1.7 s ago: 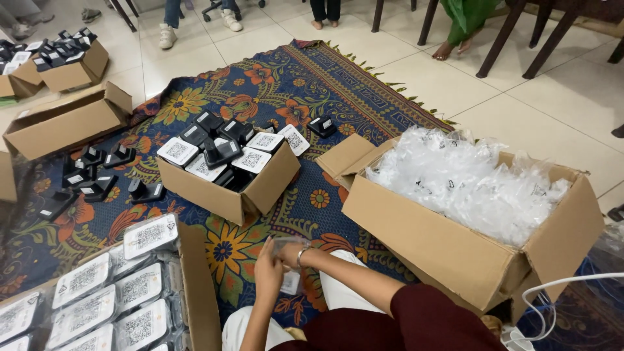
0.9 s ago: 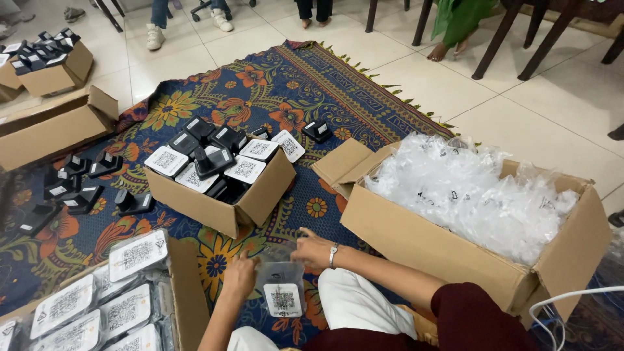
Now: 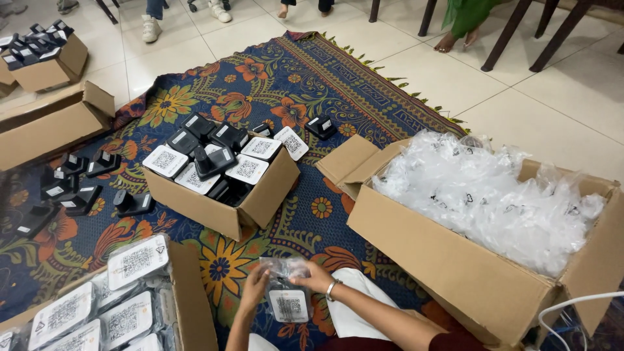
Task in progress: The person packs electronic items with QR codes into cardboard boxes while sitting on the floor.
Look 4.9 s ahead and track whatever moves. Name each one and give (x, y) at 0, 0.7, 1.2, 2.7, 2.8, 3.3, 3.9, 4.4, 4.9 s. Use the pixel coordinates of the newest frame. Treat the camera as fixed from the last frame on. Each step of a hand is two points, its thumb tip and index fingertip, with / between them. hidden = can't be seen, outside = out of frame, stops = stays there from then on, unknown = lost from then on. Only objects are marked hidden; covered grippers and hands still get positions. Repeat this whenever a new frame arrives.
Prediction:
QR code stand in clear plastic wrap: (289, 304) (297, 311) (301, 299) (148, 299) (149, 295) (141, 302) (146, 292) stops
left hand: (269, 272)/(268, 263) (299, 291)/(288, 273) (302, 278)/(288, 275) (131, 282)/(132, 288) (134, 281)/(133, 287) (126, 290)/(117, 299) (198, 279)/(178, 273) (351, 238)/(343, 225) (370, 234)/(363, 219)
right hand: (289, 286)/(289, 264) (290, 282)/(291, 280) (302, 268)/(304, 264) (184, 315)/(181, 268) (189, 309)/(175, 274) (194, 306)/(176, 274) (219, 319)/(215, 303) (374, 214)/(370, 197) (406, 181)/(402, 184)

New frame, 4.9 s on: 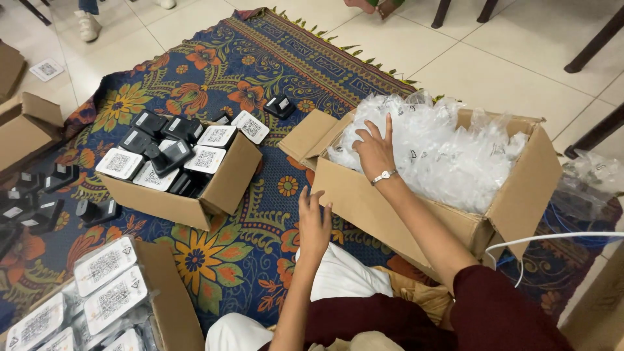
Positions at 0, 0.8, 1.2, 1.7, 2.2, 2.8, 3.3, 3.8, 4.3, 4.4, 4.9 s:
clear plastic bag: hidden (284, 223) (261, 242) (260, 246) (267, 265) (266, 233) (268, 232) (280, 233) (271, 196) (269, 192) (242, 198)
left hand: (328, 204)/(321, 191) (254, 247)/(254, 244) (217, 267)/(225, 263) (204, 277)/(213, 274) (210, 270)/(211, 265) (218, 266)/(216, 267) (292, 243)/(280, 229) (259, 237)/(263, 219) (257, 199)/(254, 186) (254, 196)/(251, 182) (229, 205)/(224, 190)
right hand: (359, 148)/(356, 151) (314, 187)/(315, 184) (301, 205)/(306, 191) (303, 207)/(304, 206) (298, 240)/(280, 226) (308, 210)/(295, 196) (305, 214)/(285, 205) (293, 203)/(286, 205) (285, 157)/(286, 156) (276, 152)/(284, 146) (262, 155)/(267, 124)

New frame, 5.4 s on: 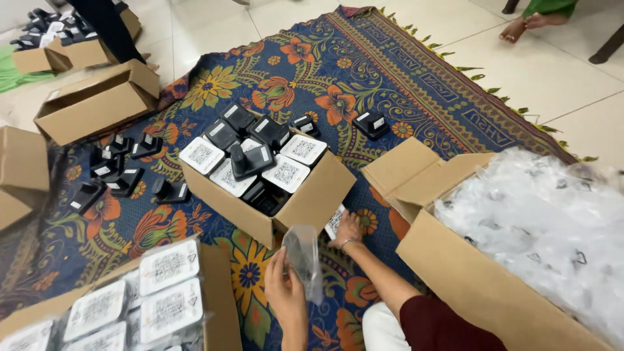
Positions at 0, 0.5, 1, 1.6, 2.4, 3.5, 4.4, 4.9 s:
black stand with white QR code face: (336, 222) (369, 296) outside outside outside (333, 339) (327, 347) (324, 328)
clear plastic bag: (304, 259) (315, 323) outside outside outside (330, 305) (326, 312) (326, 307)
left hand: (289, 266)/(284, 248) (289, 320)/(296, 298) (314, 348)/(315, 323) (299, 342)/(305, 317) outside/(311, 328) (318, 329)/(304, 295) (292, 282)/(294, 273) (314, 276)/(316, 274)
right hand: (333, 240)/(349, 209) (377, 276)/(357, 276) (412, 333)/(395, 277) (373, 343)/(355, 303) (368, 315)/(364, 297) (319, 298)/(315, 291) (359, 279)/(352, 266) (330, 297)/(329, 291)

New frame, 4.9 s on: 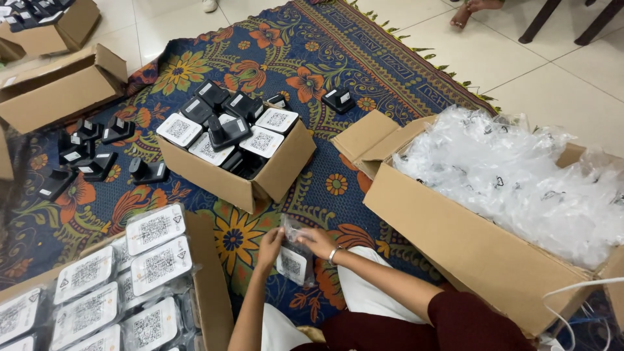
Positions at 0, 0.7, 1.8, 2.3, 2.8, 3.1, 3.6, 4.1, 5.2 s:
black stand with white QR code face: (292, 265) (308, 273) (192, 321) (160, 318) (158, 315) (161, 316) (154, 324) stops
clear plastic bag: (294, 253) (310, 273) (194, 323) (161, 320) (158, 316) (161, 316) (154, 324) stops
left hand: (283, 230)/(284, 229) (317, 274)/(306, 249) (179, 317)/(173, 310) (164, 318)/(161, 313) (161, 312)/(137, 315) (180, 310)/(149, 312) (178, 306)/(149, 309) (360, 228)/(354, 209) (322, 240)/(323, 227)
right hand: (296, 242)/(295, 239) (309, 249)/(308, 246) (230, 325)/(219, 287) (197, 317)/(173, 297) (199, 305)/(182, 280) (204, 312)/(183, 290) (209, 326)/(191, 294) (398, 246)/(391, 230) (421, 215)/(410, 208)

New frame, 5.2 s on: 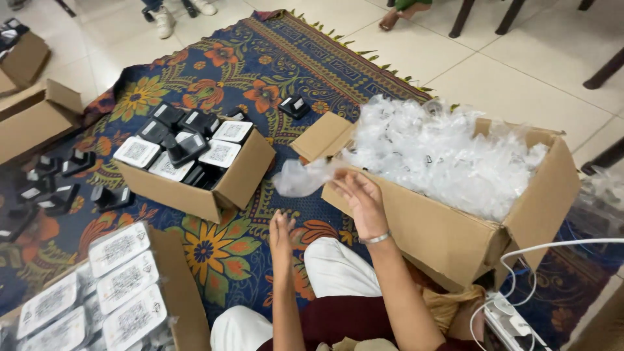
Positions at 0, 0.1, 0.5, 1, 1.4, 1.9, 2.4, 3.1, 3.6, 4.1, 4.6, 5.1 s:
clear plastic bag: (307, 175) (286, 203) (277, 237) (277, 255) (242, 253) (253, 265) (246, 257) (267, 244) (275, 226) (260, 248) (268, 222) (273, 190)
left hand: (279, 218)/(282, 210) (260, 227)/(276, 217) (213, 258)/(239, 237) (236, 255)/(241, 255) (185, 272)/(198, 282) (198, 270)/(206, 278) (191, 274)/(205, 276) (210, 268)/(221, 271) (216, 268)/(196, 273) (292, 249)/(269, 232) (255, 236)/(256, 216) (265, 202)/(262, 179)
right hand: (350, 179)/(342, 175) (348, 186)/(341, 184) (321, 200)/(323, 217) (315, 205)/(319, 220) (319, 200)/(316, 205) (286, 230)/(291, 228) (277, 242)/(270, 212) (316, 203)/(307, 194) (322, 200)/(315, 188) (304, 223)/(282, 205) (303, 183)/(292, 191) (297, 139)/(297, 134)

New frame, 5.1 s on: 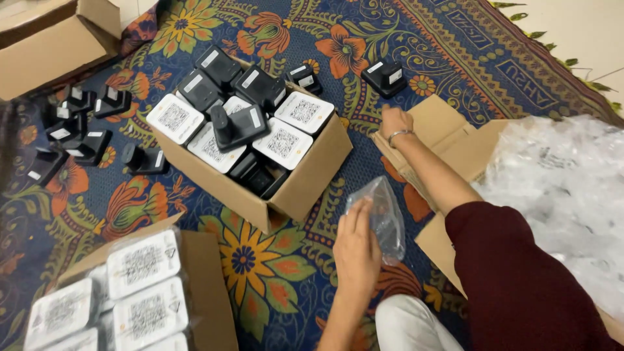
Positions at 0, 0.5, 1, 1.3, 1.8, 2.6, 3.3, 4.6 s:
clear plastic bag: (380, 218) (376, 216) (333, 233) (323, 259) (308, 288) outside outside (304, 272)
black stand with white QR code face: (384, 78) (368, 61) (356, 99) (325, 186) outside (436, 324) outside (299, 291)
left hand: (363, 232)/(366, 199) (354, 232)/(358, 204) (316, 239)/(313, 215) (277, 251)/(302, 241) (258, 322)/(267, 294) outside (306, 349)/(319, 316) (325, 302)/(311, 265)
right hand: (386, 118)/(386, 110) (380, 66)/(371, 59) (363, 91)/(370, 82) (353, 184)/(356, 162) outside/(338, 337) (483, 272)/(429, 250) (424, 279)/(389, 279) (318, 252)/(325, 245)

